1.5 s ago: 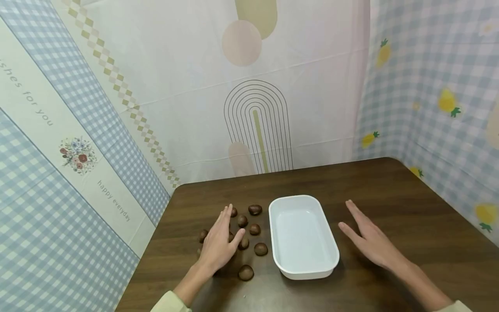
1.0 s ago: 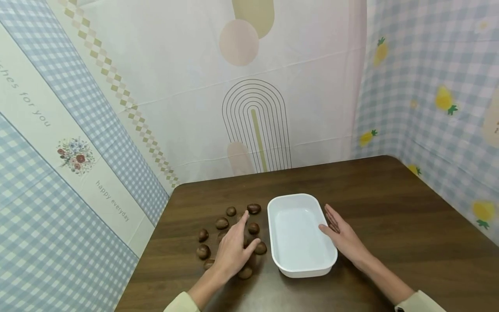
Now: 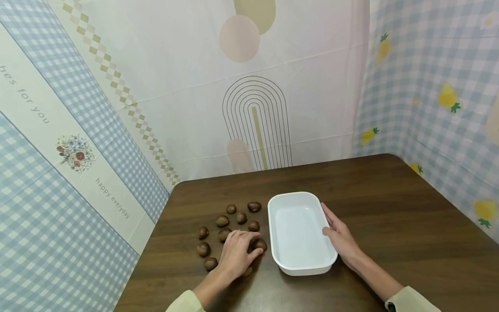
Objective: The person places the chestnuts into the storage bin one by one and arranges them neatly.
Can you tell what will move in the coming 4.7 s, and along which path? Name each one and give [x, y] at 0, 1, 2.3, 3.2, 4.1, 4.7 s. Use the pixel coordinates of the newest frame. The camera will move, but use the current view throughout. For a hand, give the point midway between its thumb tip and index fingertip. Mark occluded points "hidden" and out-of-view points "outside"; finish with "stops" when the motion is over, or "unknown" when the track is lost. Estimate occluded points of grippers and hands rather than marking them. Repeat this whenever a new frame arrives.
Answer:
brown chestnut: [260, 245] [258, 228] [315, 238] [322, 253] [319, 256] [319, 256]
left hand: [264, 242] [263, 226] [320, 236] [324, 251] [302, 212] [263, 193]

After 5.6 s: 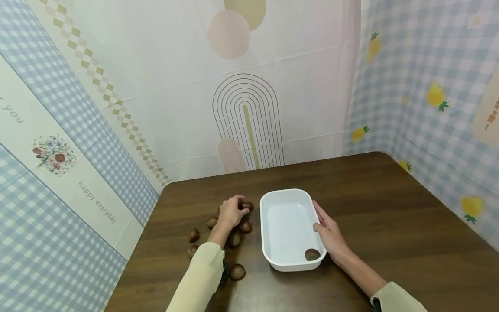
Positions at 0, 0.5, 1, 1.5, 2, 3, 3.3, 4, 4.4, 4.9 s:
large dark brown chestnut: [247, 206] [246, 206] [245, 195] [259, 188] [277, 199] [306, 233] [310, 239] stops
left hand: [249, 203] [248, 204] [248, 193] [262, 188] [280, 198] [308, 232] [312, 238] [310, 233] [285, 204] [241, 191]

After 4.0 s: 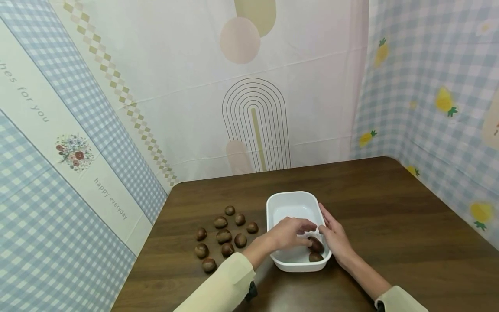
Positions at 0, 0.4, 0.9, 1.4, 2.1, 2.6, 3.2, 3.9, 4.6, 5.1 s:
brown chestnut: [230, 211] [230, 211] hidden hidden [231, 209] [230, 210] [235, 200] [266, 190] [301, 205] [310, 222]
left hand: [315, 234] [291, 206] [248, 192] [235, 198] [234, 204] [233, 206] [239, 196] [270, 188] [305, 204] [313, 220]

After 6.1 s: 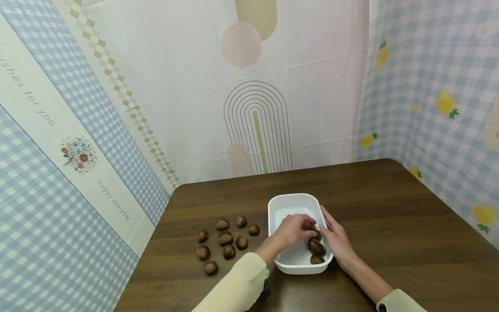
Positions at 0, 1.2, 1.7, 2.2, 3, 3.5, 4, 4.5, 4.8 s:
brown chestnut: [253, 230] [253, 230] [253, 230] [253, 230] [255, 230] [251, 213] [263, 195] [292, 200] [303, 208]
left hand: [318, 229] [259, 195] [253, 206] [257, 220] [258, 226] [255, 209] [270, 194] [295, 198] [306, 205]

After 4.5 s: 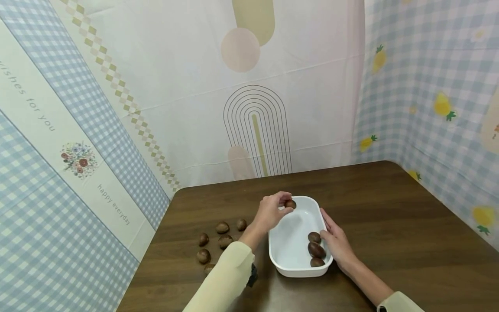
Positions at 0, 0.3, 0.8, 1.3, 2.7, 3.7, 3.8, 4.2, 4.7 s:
brown chestnut: [290, 205] [301, 213] [309, 224] [312, 229] stops
left hand: [294, 202] [305, 210] [313, 220] [315, 224] [273, 196] [246, 219] [246, 220] [245, 222] [245, 216]

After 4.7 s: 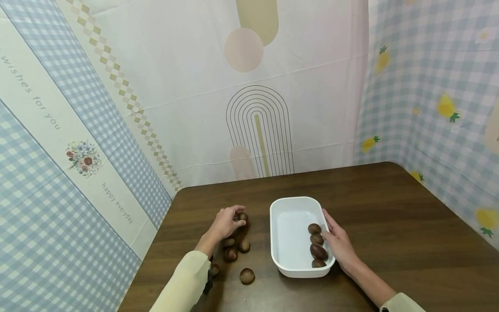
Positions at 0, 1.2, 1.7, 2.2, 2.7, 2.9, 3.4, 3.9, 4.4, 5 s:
brown chestnut: [242, 218] [283, 199] [300, 208] [306, 214] [310, 219] stops
left hand: [247, 215] [286, 197] [304, 206] [309, 213] [312, 213] [311, 211] [292, 196] [244, 195] [226, 213] [226, 224]

